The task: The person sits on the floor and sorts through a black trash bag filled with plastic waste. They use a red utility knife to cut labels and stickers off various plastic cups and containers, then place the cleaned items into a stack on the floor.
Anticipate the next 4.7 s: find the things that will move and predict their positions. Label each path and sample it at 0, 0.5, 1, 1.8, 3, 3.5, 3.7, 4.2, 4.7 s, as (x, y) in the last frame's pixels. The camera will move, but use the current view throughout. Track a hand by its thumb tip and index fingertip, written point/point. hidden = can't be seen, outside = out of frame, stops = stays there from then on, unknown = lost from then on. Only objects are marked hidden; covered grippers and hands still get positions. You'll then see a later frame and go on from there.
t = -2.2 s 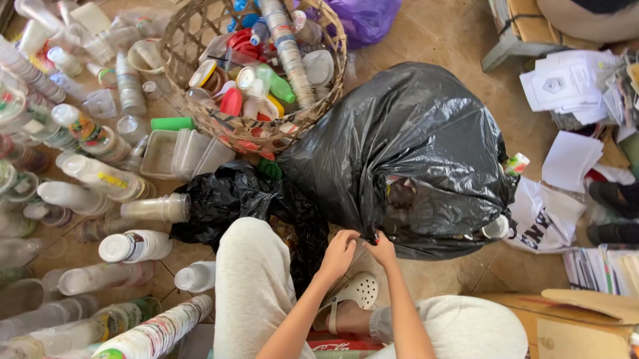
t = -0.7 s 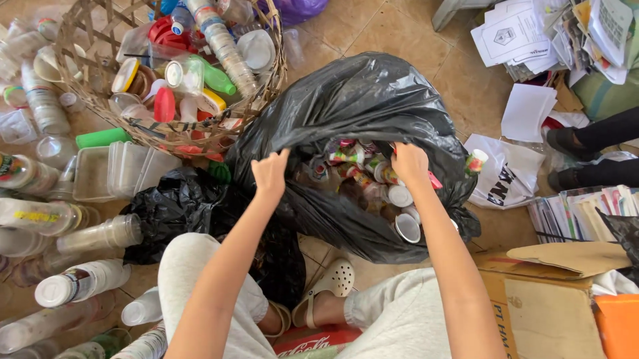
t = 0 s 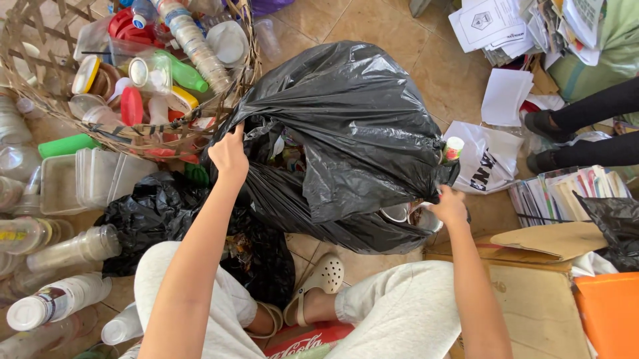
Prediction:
large black trash bag: (334, 145) (339, 145) (341, 144) (339, 143) (345, 155) (351, 159) (348, 161) (346, 158) (347, 153)
red utility knife: (439, 191) (437, 220) (355, 169) (417, 176) (395, 227) (430, 232) (427, 233) (421, 229) (411, 230)
left hand: (233, 145)/(242, 125) (257, 163)/(256, 135) (277, 173)/(279, 138) (238, 157)/(247, 130) (320, 123)/(293, 102) (300, 153)/(292, 131) (281, 168)/(249, 176) (295, 213)/(299, 200) (307, 167)/(308, 167)
right hand: (425, 206)/(440, 187) (409, 190)/(422, 199) (341, 184)/(356, 183) (370, 157)/(370, 147) (404, 188)/(414, 168) (429, 182)/(451, 168) (412, 179)/(445, 167) (407, 180)/(438, 170) (406, 206)/(432, 192)

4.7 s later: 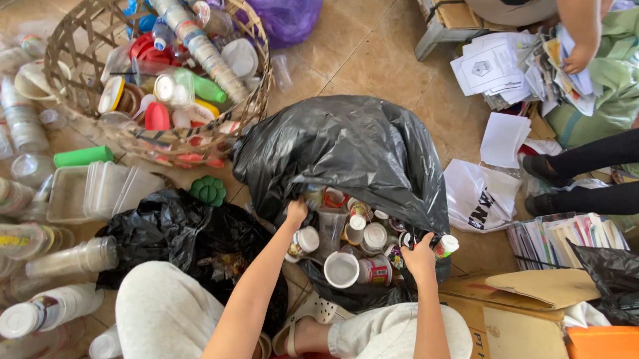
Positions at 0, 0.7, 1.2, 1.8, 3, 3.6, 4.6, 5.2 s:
large black trash bag: (344, 189) (353, 189) (357, 199) stops
red utility knife: (407, 274) (393, 274) (393, 283) (301, 251) (267, 325) (277, 273) (301, 344) outside
white cup with brown and yellow label: (302, 243) (302, 243) (261, 274) (245, 343) hidden hidden hidden outside
left hand: (305, 199)/(307, 199) (273, 194)/(261, 187) (263, 249)/(246, 238) (258, 254)/(256, 242) (255, 338)/(221, 315) (198, 352)/(125, 325) outside/(228, 355) outside
right hand: (404, 247)/(431, 234) (372, 240)/(400, 218) (365, 248)/(370, 225) (294, 255)/(298, 252) (244, 330)/(260, 315) (256, 279)/(265, 264) outside/(222, 320) outside

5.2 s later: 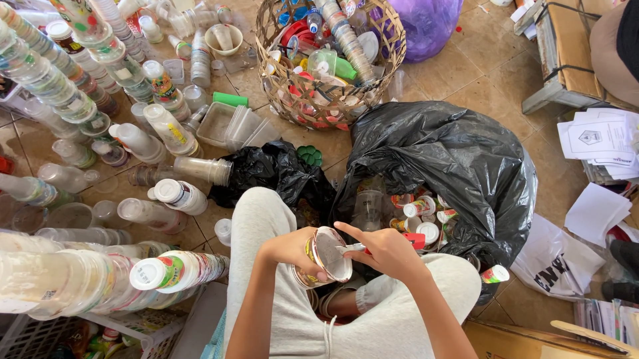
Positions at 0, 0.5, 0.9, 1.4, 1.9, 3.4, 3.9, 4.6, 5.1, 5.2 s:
red utility knife: (394, 242) (398, 243) (399, 246) (364, 240) (358, 214) (375, 223) (379, 233) (392, 233) (411, 254) (412, 255)
white cup with brown and yellow label: (324, 256) (332, 260) (323, 258) (316, 251) (323, 271) (310, 218) (330, 211) (339, 238) (332, 234) (332, 234)
left hand: (323, 281)/(334, 254) (329, 280)/(343, 257) (317, 268)/(339, 247) (312, 260)/(329, 240) (314, 278)/(334, 261) (324, 245)/(306, 196) (335, 246)/(314, 181) (336, 217)/(338, 196) (336, 219)/(327, 187) (340, 221)/(328, 187)
right hand: (346, 254)/(337, 219) (350, 254)/(341, 219) (353, 252)/(344, 218) (339, 241)/(346, 202) (341, 209)/(346, 196) (349, 210)/(368, 199) (360, 208)/(386, 200) (356, 225)/(371, 207) (362, 237)/(353, 211) (360, 237)/(352, 213)

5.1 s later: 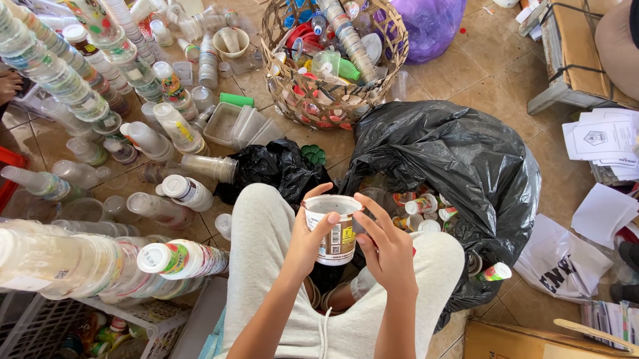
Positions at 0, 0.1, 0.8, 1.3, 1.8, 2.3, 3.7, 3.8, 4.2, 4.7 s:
red utility knife: (411, 249) (412, 251) (393, 243) (381, 238) (378, 234) (369, 228) (387, 230) (383, 222) (364, 213) (399, 230)
white cup with brown and yellow label: (333, 230) (334, 231) (336, 216) (340, 221) (337, 222) (332, 218) (309, 222) (300, 215) (305, 217) (320, 227)
left hand: (338, 215)/(330, 185) (342, 217)/(330, 185) (352, 227)/(318, 186) (366, 248)/(317, 193) (363, 250)/(313, 193) (356, 247)/(312, 186) (321, 259)/(307, 186) (311, 255)/(294, 179) (287, 188)/(306, 180) (311, 196)/(328, 181)
right hand: (363, 233)/(354, 207) (361, 233)/(353, 209) (367, 232)/(356, 212) (376, 246)/(391, 209) (374, 239)/(385, 202) (370, 236)/(374, 197) (366, 212)/(400, 185) (351, 214)/(384, 180) (348, 203)/(354, 181) (342, 217)/(340, 193)

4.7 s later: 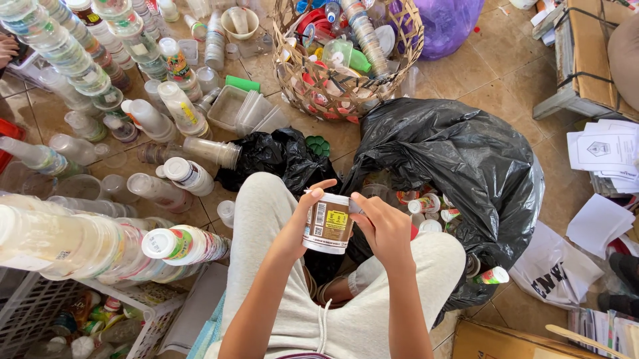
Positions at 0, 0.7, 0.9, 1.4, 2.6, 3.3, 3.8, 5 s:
red utility knife: (409, 230) (409, 232) (408, 232) (408, 233) hidden hidden hidden (317, 206)
white cup with brown and yellow label: (329, 222) (332, 226) (317, 214) (323, 228) (336, 223) (337, 217) (342, 220) (266, 182)
left hand: (322, 190)/(337, 176) (315, 222)/(325, 164) (307, 239)/(301, 158) (303, 204)/(330, 174) (324, 231)/(320, 169) (342, 248)/(317, 170) (350, 256)/(320, 174) (235, 178)/(273, 161)
right hand: (351, 213)/(351, 188) (380, 206)/(378, 192) (395, 208)/(392, 192) (351, 219)/(346, 199) (369, 229)/(358, 208) (377, 245)/(378, 226) (387, 233)/(393, 192) (279, 218)/(301, 181)

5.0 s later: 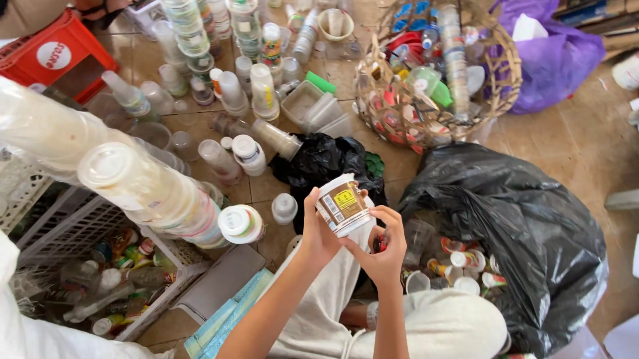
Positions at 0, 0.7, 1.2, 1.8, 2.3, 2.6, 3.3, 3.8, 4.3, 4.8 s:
red utility knife: (380, 242) (272, 124) (291, 161) (295, 169) (313, 190) (335, 176) (408, 259) (461, 320) (460, 311) (458, 300)
white cup with brown and yellow label: (343, 204) (257, 134) (248, 150) (263, 173) (274, 189) (279, 194) stops
short stack of white printed cups: (251, 156) (251, 156) (251, 160) (266, 178) (276, 193) (282, 199) stops
clear plastic cup with black logo: (417, 240) (417, 240) (417, 240) (417, 240) (417, 240) (417, 240) (414, 247) (463, 256) (487, 279) (442, 250)
left hand: (313, 189)/(349, 182) (291, 204)/(308, 198) (299, 211)/(308, 209) (296, 207)/(305, 207) (300, 210)/(311, 207) (291, 206)/(301, 201) (348, 214)/(357, 209) (427, 266)/(413, 222) (500, 314)/(504, 264) (457, 305)/(464, 234)
right hand: (340, 240)/(372, 212) (265, 151)/(271, 129) (249, 165)/(253, 148) (263, 179)/(264, 166) (272, 194)/(278, 174) (309, 146)/(311, 131) (399, 257)/(415, 263) (439, 287)/(456, 265) (472, 282)/(477, 278) (432, 283)/(448, 261)

